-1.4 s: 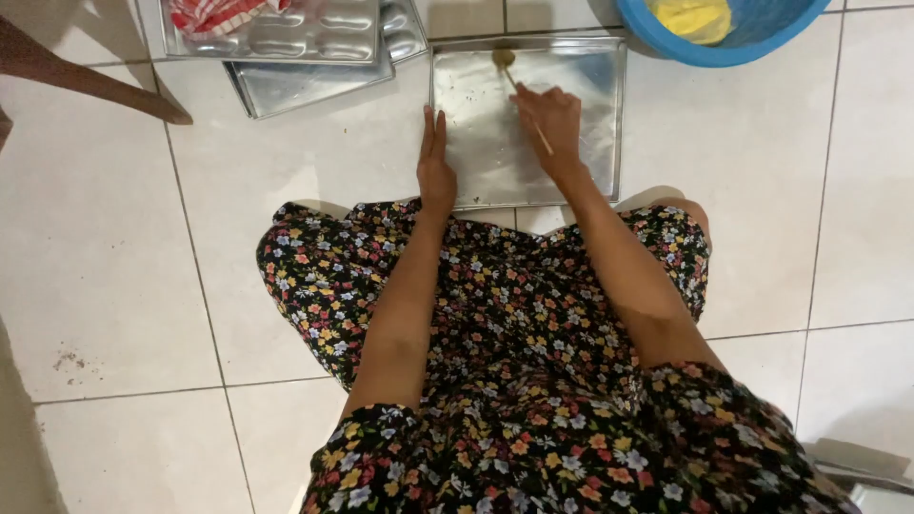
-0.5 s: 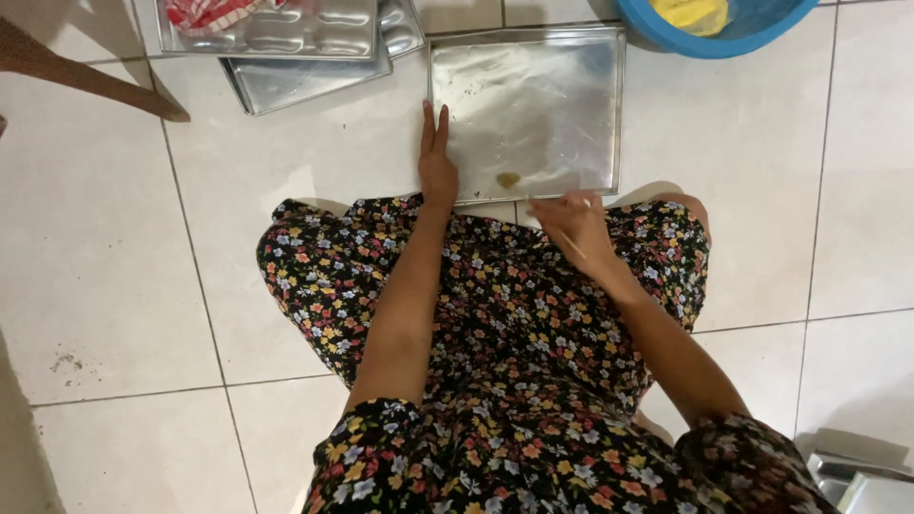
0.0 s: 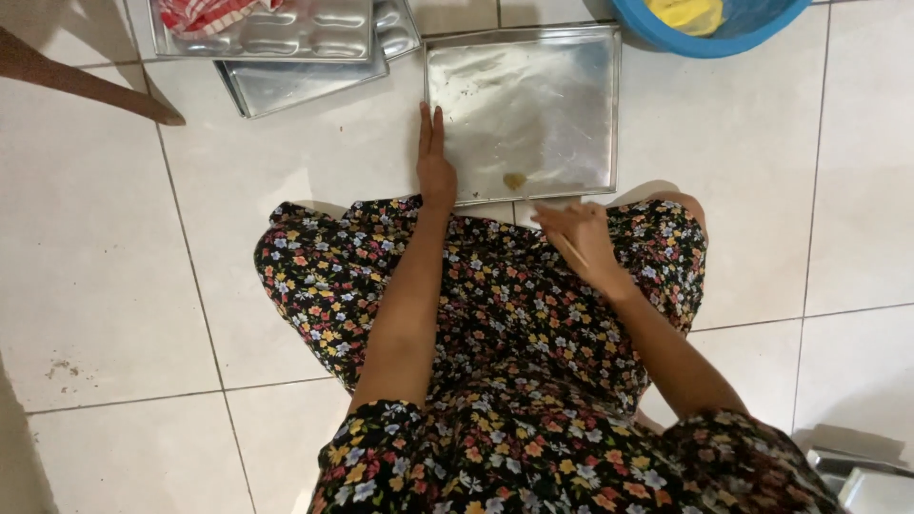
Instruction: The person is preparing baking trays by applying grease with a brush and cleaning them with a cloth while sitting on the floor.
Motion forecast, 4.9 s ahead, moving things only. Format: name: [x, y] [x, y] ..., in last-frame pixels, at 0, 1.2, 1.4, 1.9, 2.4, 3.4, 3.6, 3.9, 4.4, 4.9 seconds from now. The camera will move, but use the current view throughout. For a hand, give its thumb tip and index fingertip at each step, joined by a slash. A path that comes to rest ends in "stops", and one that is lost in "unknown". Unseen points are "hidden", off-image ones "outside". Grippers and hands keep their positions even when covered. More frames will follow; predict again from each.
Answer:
flat rectangular metal baking tray: [520, 114] [526, 117] [529, 119] [530, 125] [527, 121] [533, 130] stops
wooden-handled pastry brush: [550, 223] [552, 195] [565, 195] [567, 237] [556, 174] [583, 117] [572, 150] [584, 192] [585, 240] [576, 202]
left hand: [436, 154]/[439, 106] [435, 160]/[447, 104] [436, 163]/[453, 106] stops
right hand: [537, 223]/[532, 217] [541, 191]/[537, 182] [552, 184]/[547, 178] [557, 241]/[549, 237] [545, 173]/[542, 162] [570, 104]/[566, 102] [557, 137]/[557, 132] [576, 184]/[562, 181] [570, 243]/[565, 236] [576, 209]/[560, 198]

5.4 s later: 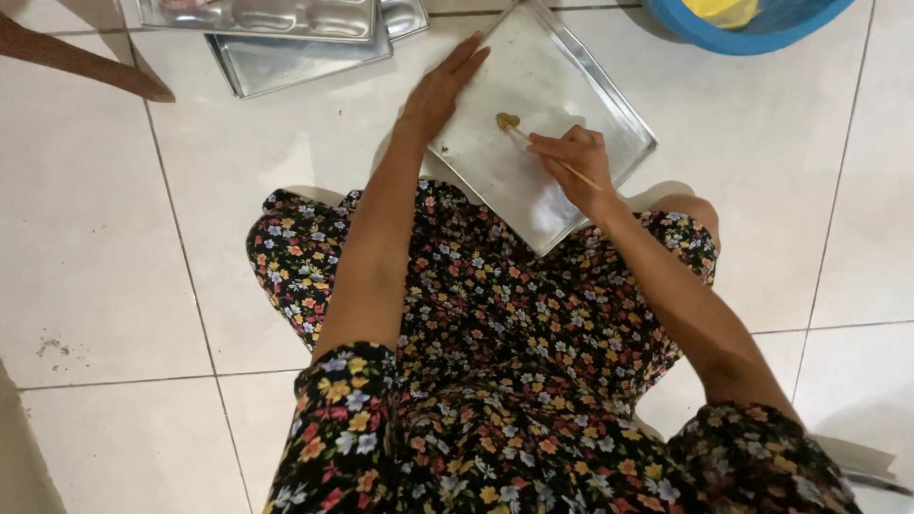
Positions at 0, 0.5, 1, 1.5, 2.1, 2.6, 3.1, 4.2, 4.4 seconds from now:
flat rectangular metal baking tray: [537, 126] [527, 99] [541, 132] [542, 133] [544, 135] [534, 97] [541, 93] stops
wooden-handled pastry brush: [551, 154] [530, 144] [491, 108] [500, 100] [503, 129] [484, 100] [497, 151] [515, 232] [510, 141]
left hand: [448, 87]/[487, 49] [454, 137]/[416, 102] [455, 107]/[420, 77] [452, 111]/[415, 77] [461, 110]/[425, 71] [490, 213]/[465, 175] [493, 202]/[466, 166] stops
right hand: [535, 157]/[530, 141] [519, 142]/[509, 134] [479, 108]/[472, 92] [484, 95]/[481, 84] [489, 128]/[482, 124] [474, 101]/[465, 97] [487, 148]/[474, 141] [512, 226]/[505, 218] [502, 135]/[495, 133]

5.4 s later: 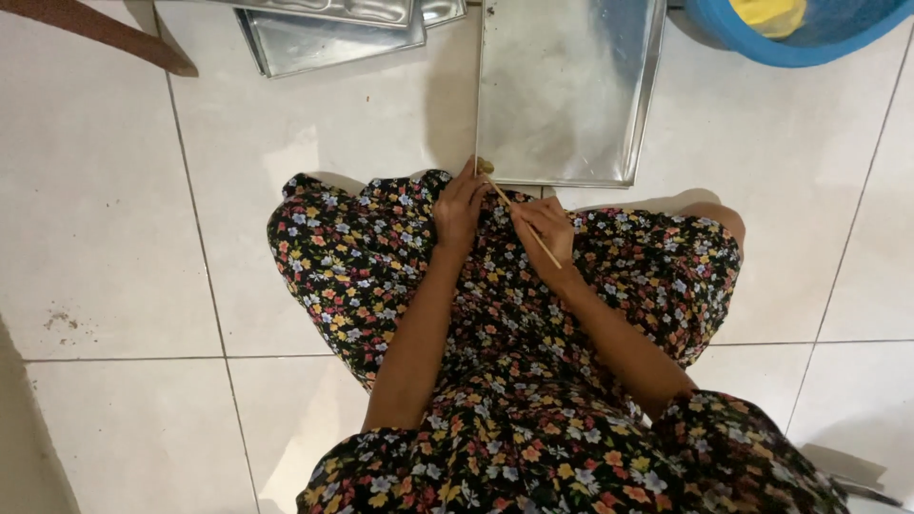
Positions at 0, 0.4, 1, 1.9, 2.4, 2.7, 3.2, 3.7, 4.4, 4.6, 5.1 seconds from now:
wooden-handled pastry brush: [520, 216] [521, 85] [530, 172] [539, 39] [535, 108] [532, 139] [553, 31] [555, 91] [572, 50] [562, 88] [596, 40]
left hand: [489, 181]/[485, 175] [497, 192]/[481, 193] [504, 192]/[483, 192] [494, 198]/[474, 198] [501, 190]/[479, 189] [501, 189]/[480, 190] [491, 193]/[472, 196] [501, 187]/[482, 187] [488, 195]/[471, 194] [492, 193]/[474, 192] [495, 190]/[475, 191]
right hand: [513, 212]/[509, 200] [512, 83]/[508, 79] [521, 171]/[515, 167] [532, 39]/[530, 30] [528, 100]/[523, 102] [522, 137]/[518, 133] [544, 28]/[544, 18] [552, 84]/[542, 83] [564, 43]/[564, 38] [553, 80]/[551, 82] [587, 35]/[586, 26]

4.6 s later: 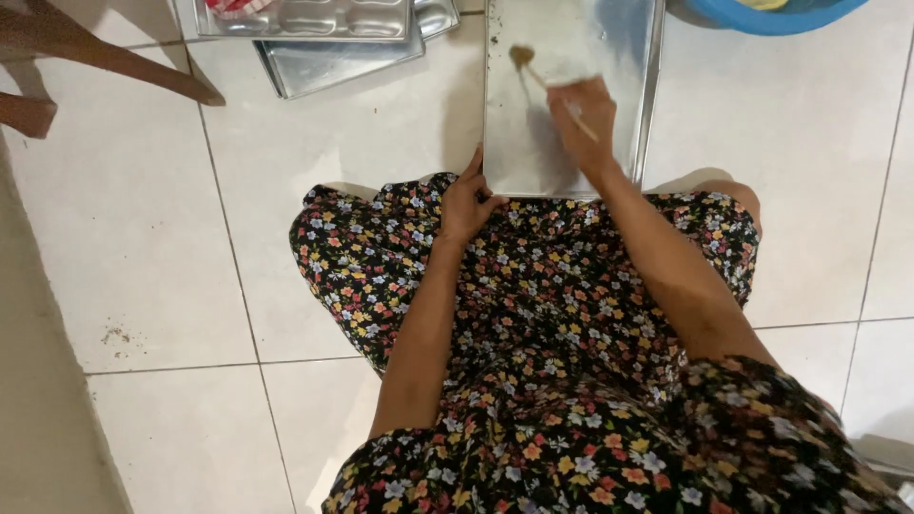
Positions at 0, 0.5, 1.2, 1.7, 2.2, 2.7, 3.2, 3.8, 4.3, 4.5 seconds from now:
wooden-handled pastry brush: [558, 97] [587, 48] [569, 49] [563, 25] [556, 147] [551, 207] [539, 200] [545, 30] [546, 34] [544, 112]
left hand: [501, 204]/[483, 203] [503, 200]/[483, 202] [508, 191]/[491, 193] [504, 199]/[483, 198] [509, 189]/[490, 190] [509, 189]/[489, 190] [507, 185]/[487, 186] [503, 194]/[486, 192] [502, 187]/[480, 188] [503, 184]/[480, 187]
right hand: [548, 90]/[548, 92] [578, 45]/[576, 36] [558, 44]/[556, 42] [556, 21]/[553, 15] [545, 144]/[544, 146] [543, 216]/[537, 206] [538, 205]/[528, 198] [539, 33]/[536, 25] [543, 30]/[541, 29] [536, 119]/[534, 118]

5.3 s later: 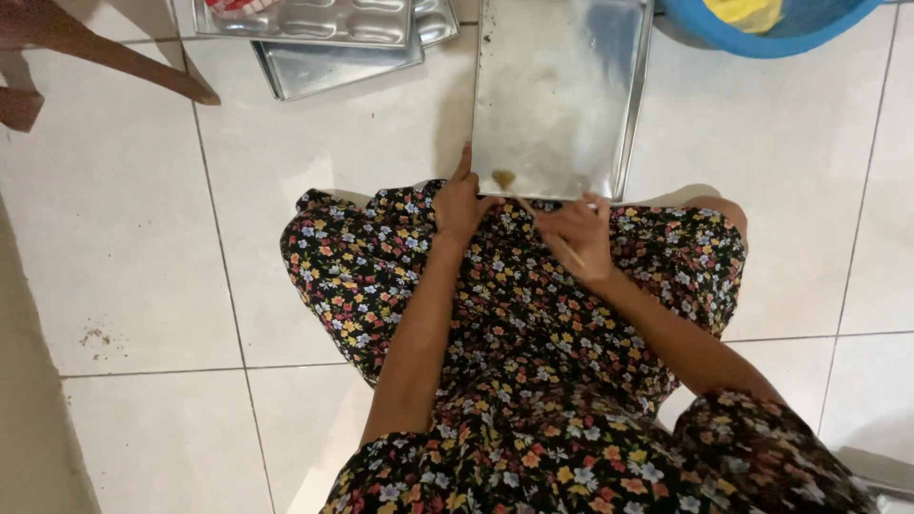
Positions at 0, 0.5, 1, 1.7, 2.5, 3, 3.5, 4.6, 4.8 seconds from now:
wooden-handled pastry brush: [543, 223] [537, 128] [538, 75] [555, 147] [560, 218] [532, 192] [564, 75] [569, 66] [567, 102]
right hand: [538, 229]/[532, 222] [535, 123]/[531, 130] [527, 89]/[519, 70] [545, 153]/[538, 139] [553, 219]/[544, 208] [523, 194]/[513, 181] [557, 79]/[548, 61] [565, 66]/[552, 55] [561, 100]/[553, 89]

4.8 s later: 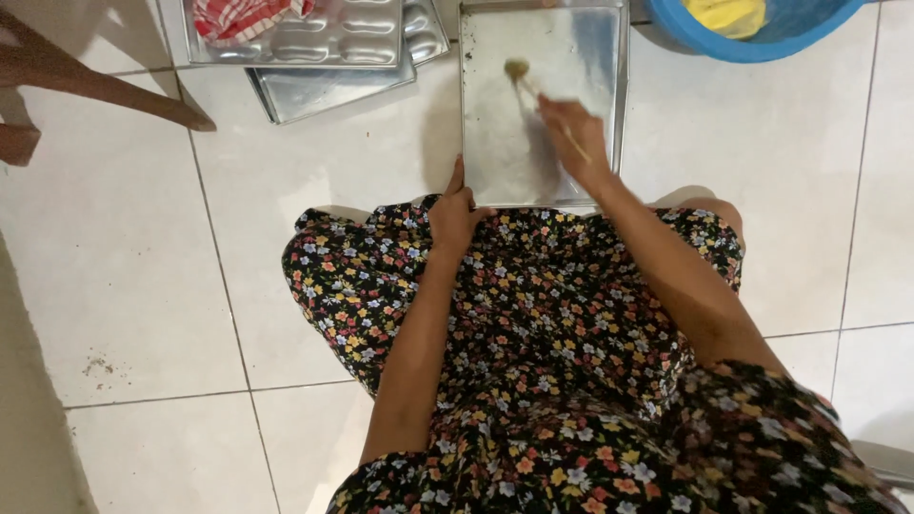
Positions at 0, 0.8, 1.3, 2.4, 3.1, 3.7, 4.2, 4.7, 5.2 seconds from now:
flat rectangular metal baking tray: [541, 104] [548, 103] [555, 102] [550, 80] [547, 79] [549, 79] [551, 84] [545, 126] [550, 125]
wooden-handled pastry brush: [551, 114] [557, 65] [562, 183] [582, 215] [585, 208] [595, 211] [592, 87] [579, 151] [591, 170]
left hand: [490, 213]/[469, 217] [534, 212]/[483, 152] [531, 204]/[470, 145] [527, 187]/[469, 132] [520, 188]/[468, 136] [527, 186]/[468, 133] [517, 194]/[465, 139] [545, 219]/[478, 158] [545, 220]/[485, 154]
right hand: [545, 112]/[537, 102] [551, 68]/[540, 56] [551, 183]/[544, 172] [572, 210]/[563, 203] [577, 204]/[565, 195] [585, 214]/[574, 204] [583, 87]/[573, 80] [574, 149]/[563, 140] [572, 162]/[567, 153]

